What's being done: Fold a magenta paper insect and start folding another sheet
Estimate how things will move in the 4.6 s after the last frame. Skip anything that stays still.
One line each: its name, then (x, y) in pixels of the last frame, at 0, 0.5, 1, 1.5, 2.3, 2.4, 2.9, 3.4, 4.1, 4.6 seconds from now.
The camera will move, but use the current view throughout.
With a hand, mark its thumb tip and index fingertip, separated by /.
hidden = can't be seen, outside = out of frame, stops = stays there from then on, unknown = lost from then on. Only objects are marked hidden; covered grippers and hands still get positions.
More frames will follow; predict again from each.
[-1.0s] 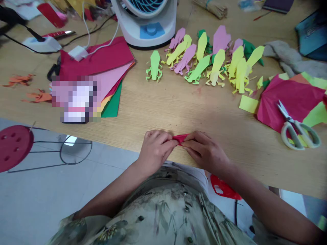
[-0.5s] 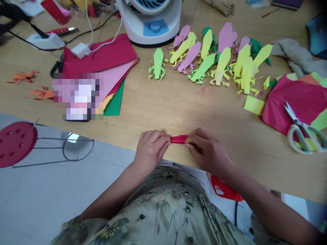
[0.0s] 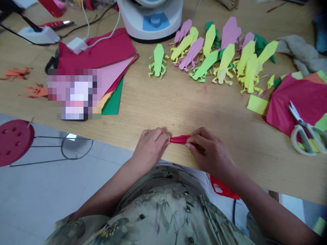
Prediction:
folded magenta paper insect: (180, 140) (180, 139) (181, 139) (180, 138) (181, 138) (181, 138) (181, 139) (182, 138) (185, 138) (187, 138)
left hand: (170, 140)/(168, 142) (168, 141)/(169, 143) (168, 139)/(167, 143) (171, 141)/(167, 142) (174, 140)/(169, 141) (173, 140)/(168, 142) (165, 136)/(166, 137) (175, 157)/(184, 145) (180, 161)/(185, 145) (184, 167)/(185, 144)
right hand: (190, 144)/(187, 147) (191, 143)/(190, 147) (190, 141)/(189, 146) (190, 141)/(190, 146) (190, 142)/(190, 144) (190, 142)/(189, 145) (190, 142)/(189, 146) (190, 142)/(189, 146) (194, 143)/(194, 148) (199, 148)/(195, 151)

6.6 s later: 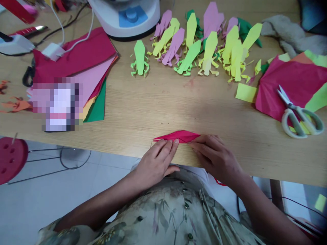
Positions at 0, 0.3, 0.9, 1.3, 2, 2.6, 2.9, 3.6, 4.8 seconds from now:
folded magenta paper insect: (179, 135) (180, 136) (180, 136) (178, 135) (176, 138) (177, 133) (180, 136) (178, 137) (172, 137)
left hand: (180, 170)/(177, 143) (180, 171)/(178, 143) (179, 171)/(181, 142) (183, 170)/(179, 139) (181, 173)/(184, 140) (179, 166)/(184, 140) (181, 166)/(180, 141) (184, 165)/(181, 140) (181, 162)/(179, 142)
right hand: (197, 151)/(186, 147) (198, 151)/(187, 147) (200, 149)/(188, 146) (198, 149)/(188, 149) (195, 149)/(186, 147) (195, 148)/(186, 146) (198, 147)/(189, 145) (197, 148)/(190, 147) (179, 134)/(177, 136)

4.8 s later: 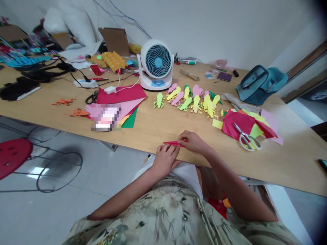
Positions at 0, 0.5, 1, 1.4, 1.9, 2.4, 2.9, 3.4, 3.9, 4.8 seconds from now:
folded magenta paper insect: (175, 144) (177, 142) (180, 129) (187, 120) (188, 115) (188, 118) (190, 121) (190, 121) (190, 123) (184, 115)
left hand: (181, 162)/(180, 147) (179, 154)/(178, 147) (182, 129)/(178, 133) (191, 120)/(188, 122) (192, 115)/(186, 120) (190, 119)/(185, 123) (191, 122)/(186, 125) (192, 123)/(186, 125) (193, 125)/(186, 127) (188, 114)/(183, 117)
right hand: (180, 142)/(179, 143) (181, 144)/(180, 144) (182, 130)/(184, 131) (189, 119)/(190, 122) (187, 113)/(186, 114) (188, 115)/(188, 120) (190, 113)/(188, 119) (192, 112)/(188, 119) (195, 110)/(188, 117) (185, 116)/(185, 120)

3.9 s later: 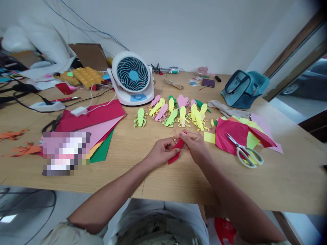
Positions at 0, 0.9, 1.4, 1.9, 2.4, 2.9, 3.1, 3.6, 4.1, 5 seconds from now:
folded magenta paper insect: (178, 148) (169, 139) (170, 141) (170, 140) (163, 136) (161, 135) (169, 143) (174, 147) (174, 146) (168, 140)
left hand: (182, 150)/(173, 152) (173, 137)/(168, 140) (175, 142)/(171, 143) (174, 139)/(167, 144) (168, 134)/(163, 137) (165, 132)/(159, 137) (174, 141)/(164, 146) (176, 148)/(168, 151) (177, 145)/(170, 155) (174, 140)/(171, 143)
right hand: (180, 132)/(174, 139) (169, 141)/(171, 143) (171, 144)/(174, 149) (164, 148)/(168, 153) (164, 149)/(163, 155) (171, 147)/(173, 155) (175, 138)/(175, 138) (170, 143)/(174, 144) (171, 142)/(176, 143) (170, 144)/(173, 153)

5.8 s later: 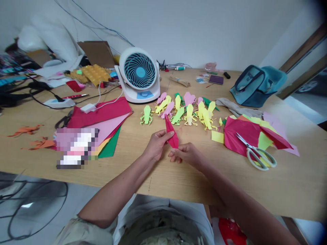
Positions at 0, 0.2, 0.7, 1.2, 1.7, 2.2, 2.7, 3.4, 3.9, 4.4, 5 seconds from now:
folded magenta paper insect: (172, 133) (175, 139) (180, 147) (180, 145) (179, 143) (180, 142) (179, 142) (179, 141) (178, 140) (178, 141) (177, 143)
left hand: (175, 132)/(172, 136) (180, 138)/(177, 141) (188, 147)/(186, 149) (186, 144)/(188, 146) (184, 141)/(187, 144) (184, 141)/(187, 144) (184, 140)/(185, 144) (186, 143)/(185, 146) (187, 144)/(184, 147) stops
right hand: (169, 150)/(170, 158) (179, 145)/(183, 152) (183, 139)/(185, 136) (183, 136)/(188, 137) (182, 137)/(187, 137) (182, 138)/(188, 137) (180, 141)/(183, 140) (181, 141)/(183, 140) (180, 143)/(181, 142) stops

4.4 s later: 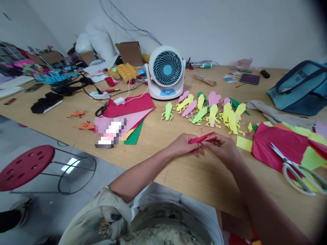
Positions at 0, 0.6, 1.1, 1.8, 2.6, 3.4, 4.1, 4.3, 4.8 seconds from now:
left hand: (210, 146)/(205, 148) (208, 146)/(205, 148) (206, 146)/(207, 149) (206, 142)/(204, 150) (204, 146)/(204, 151) (203, 148)/(203, 150) (204, 143)/(202, 150) (207, 142)/(204, 147) (204, 138)/(203, 142)

